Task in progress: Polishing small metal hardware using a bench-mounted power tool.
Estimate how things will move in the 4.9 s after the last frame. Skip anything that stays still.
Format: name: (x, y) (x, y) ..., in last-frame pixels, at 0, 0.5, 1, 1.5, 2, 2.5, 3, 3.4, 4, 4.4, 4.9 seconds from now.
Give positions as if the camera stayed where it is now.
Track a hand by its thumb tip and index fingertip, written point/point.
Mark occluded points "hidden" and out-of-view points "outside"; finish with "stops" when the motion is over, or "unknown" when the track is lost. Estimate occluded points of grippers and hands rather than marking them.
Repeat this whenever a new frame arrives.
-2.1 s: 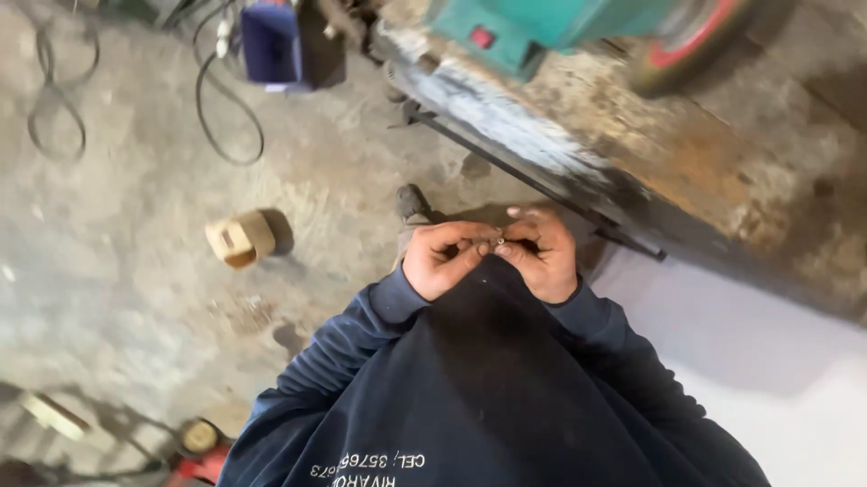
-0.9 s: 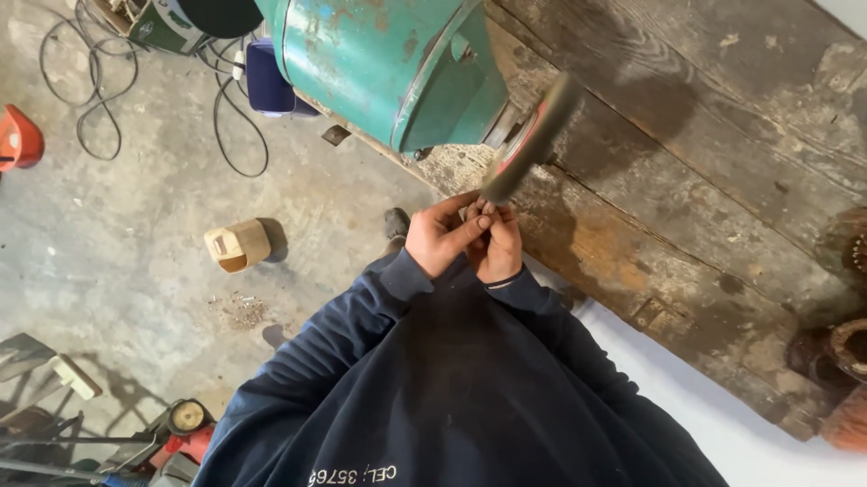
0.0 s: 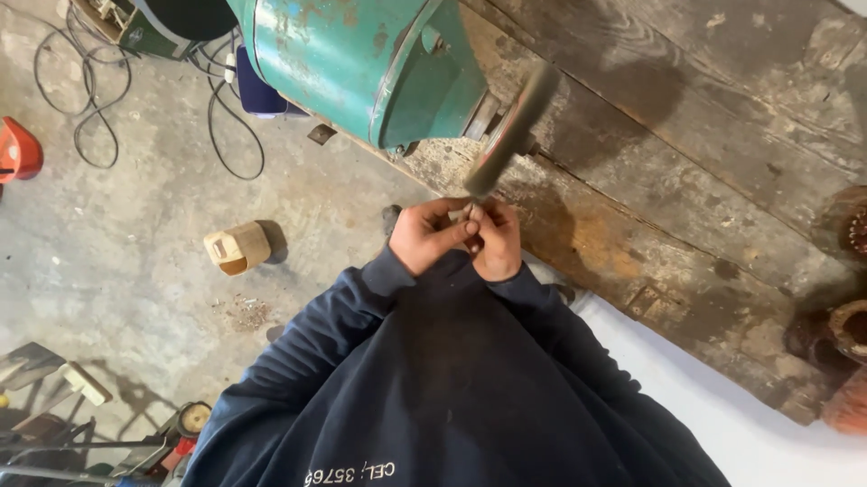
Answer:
small metal fastener: (469, 210) (467, 233) (466, 238) (456, 231) (461, 225) (463, 212) (462, 208) (460, 213) stops
left hand: (472, 227)/(474, 208) (459, 241)/(464, 225) (457, 244)/(457, 240) (449, 236)/(454, 235) (448, 232)/(451, 228) (453, 228)/(456, 215) (453, 233)/(454, 206) (448, 223)/(454, 217) (450, 229)/(458, 211) (448, 224)/(454, 223) (453, 233)/(458, 211)
right hand: (481, 211)/(477, 217) (471, 236)/(479, 228) (465, 241)/(470, 230) (460, 238)/(462, 225) (466, 232)/(465, 230) (473, 216)/(469, 218) (478, 204)/(471, 210) (474, 213)/(469, 217) (479, 207)/(467, 218) (471, 219)/(464, 226) (482, 203)/(472, 212)

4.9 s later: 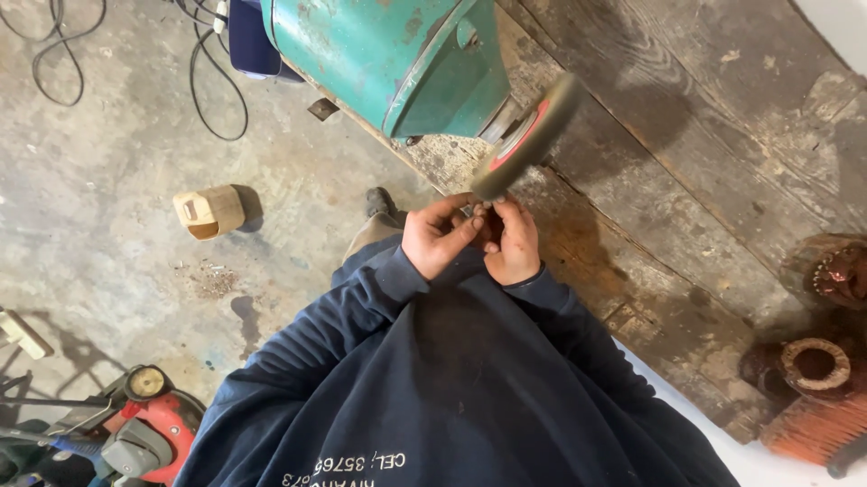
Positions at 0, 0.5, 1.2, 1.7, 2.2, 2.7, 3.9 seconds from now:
small metal fastener: (486, 204) (477, 205) (481, 202) (473, 200) (476, 200) (460, 219) hidden
left hand: (474, 221)/(480, 199) (465, 212)/(469, 209) (468, 211)/(476, 207) (467, 209)/(476, 198) (467, 208)/(477, 196) (437, 231)/(446, 215) (243, 269)/(244, 268)
right hand: (503, 194)/(492, 201) (487, 208)/(480, 214) (491, 206)/(484, 204) (495, 197)/(485, 206) (497, 196)/(486, 202) (468, 222)/(462, 225) (346, 306)/(355, 307)

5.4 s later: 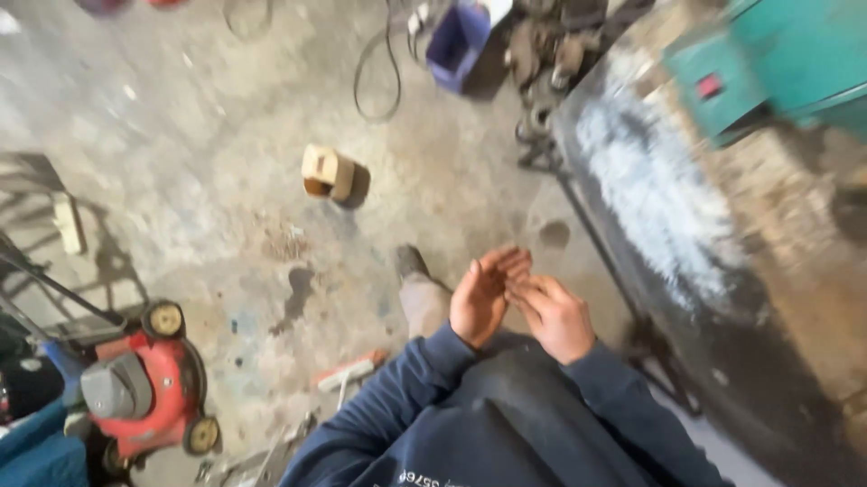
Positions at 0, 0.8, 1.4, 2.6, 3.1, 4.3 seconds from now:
small metal fastener: hidden (724, 292) (864, 239) outside outside outside
left hand: (474, 263)/(513, 247) (693, 304)/(702, 289) (826, 308)/(848, 241) outside outside outside
right hand: (516, 296)/(516, 285) (744, 301)/(752, 300) outside/(859, 245) outside outside outside

